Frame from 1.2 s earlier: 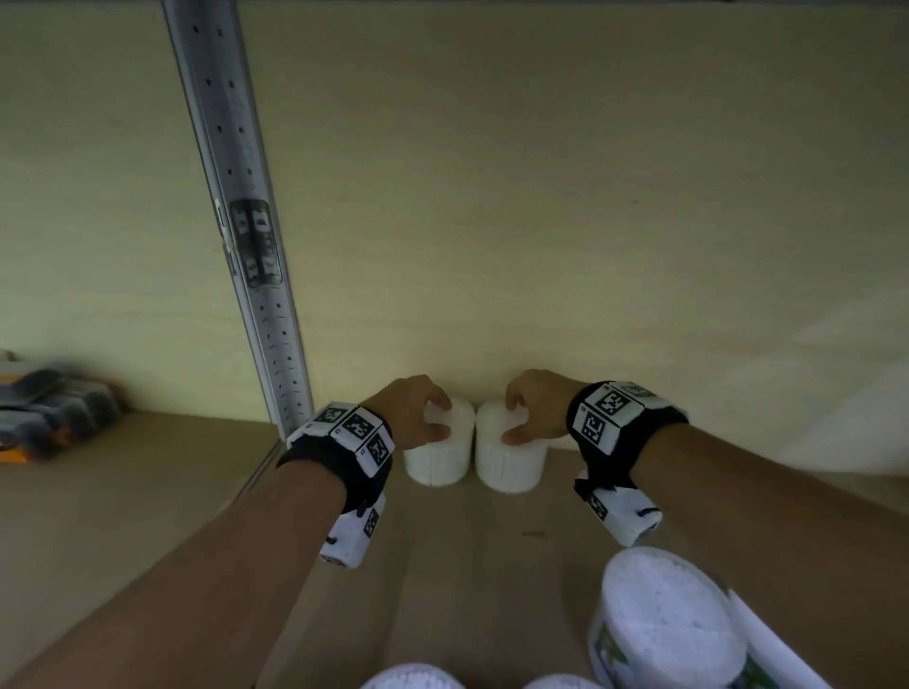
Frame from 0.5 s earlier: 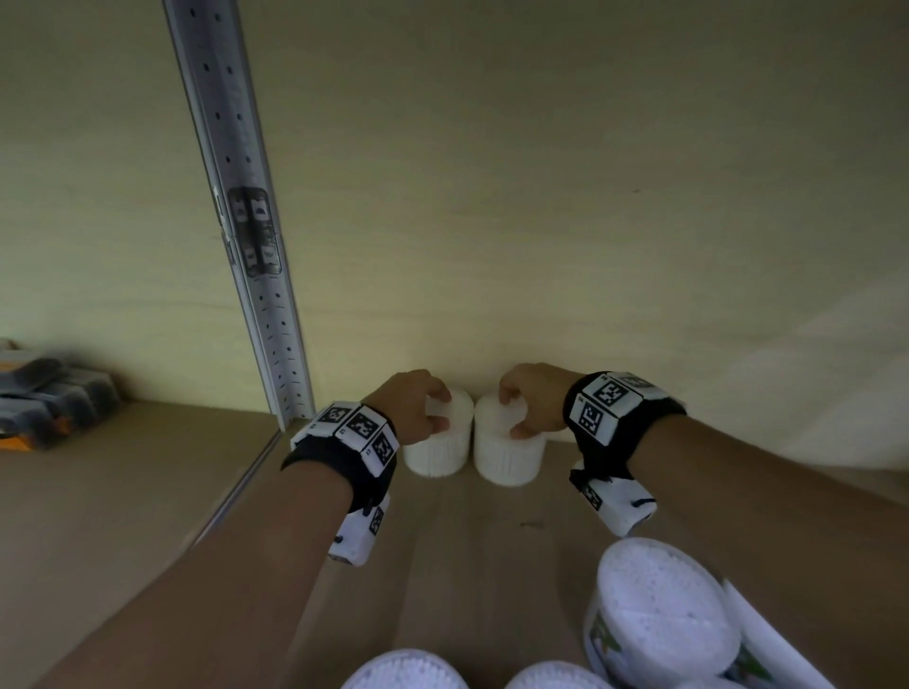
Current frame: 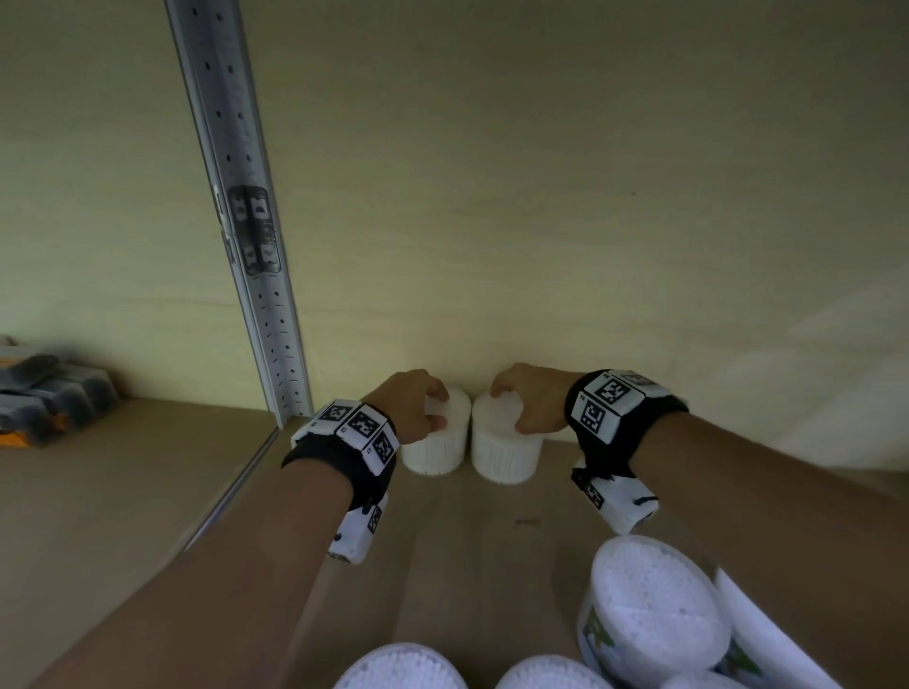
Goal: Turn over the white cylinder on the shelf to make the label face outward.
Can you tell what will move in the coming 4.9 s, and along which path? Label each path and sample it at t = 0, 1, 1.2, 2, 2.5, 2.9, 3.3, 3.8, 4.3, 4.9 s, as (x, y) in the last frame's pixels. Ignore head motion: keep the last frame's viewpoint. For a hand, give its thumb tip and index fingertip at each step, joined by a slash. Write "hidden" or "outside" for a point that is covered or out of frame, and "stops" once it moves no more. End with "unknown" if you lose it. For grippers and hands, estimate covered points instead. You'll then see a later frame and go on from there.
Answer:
right hand: (515, 421)/(495, 388) (494, 420)/(516, 390) (494, 426)/(517, 393) (497, 429)/(509, 392) (487, 418)/(533, 417) (503, 428)/(515, 396) (506, 425)/(515, 399) (500, 424)/(511, 394) (507, 430)/(513, 402) (506, 438)/(503, 386)

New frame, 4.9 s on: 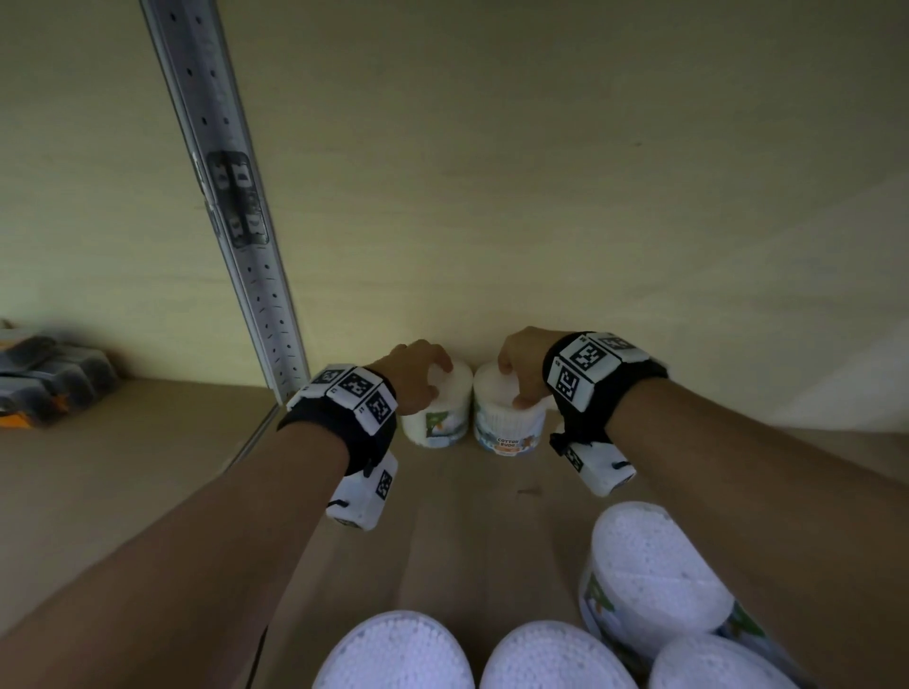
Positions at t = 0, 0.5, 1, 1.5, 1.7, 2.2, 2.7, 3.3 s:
white cylindrical cotton swab tub: (438, 406) (441, 405) (436, 406) (436, 406) (437, 406) (423, 462) (405, 554) (407, 578)
white cylindrical cotton swab tub: (508, 411) (510, 409) (508, 410) (510, 410) (509, 410) (509, 468) (513, 544) (521, 578)
left hand: (430, 387)/(448, 368) (463, 379)/(441, 361) (435, 372)/(451, 356) (452, 388)/(442, 360) (451, 389)/(444, 362) (443, 452)/(439, 416) (427, 552)/(427, 494) (422, 576)/(425, 511)
right hand: (507, 408)/(504, 356) (515, 397)/(509, 362) (508, 399)/(501, 365) (513, 398)/(510, 369) (513, 387)/(515, 368) (522, 440)/(510, 421) (514, 560)/(497, 489) (532, 581)/(515, 506)

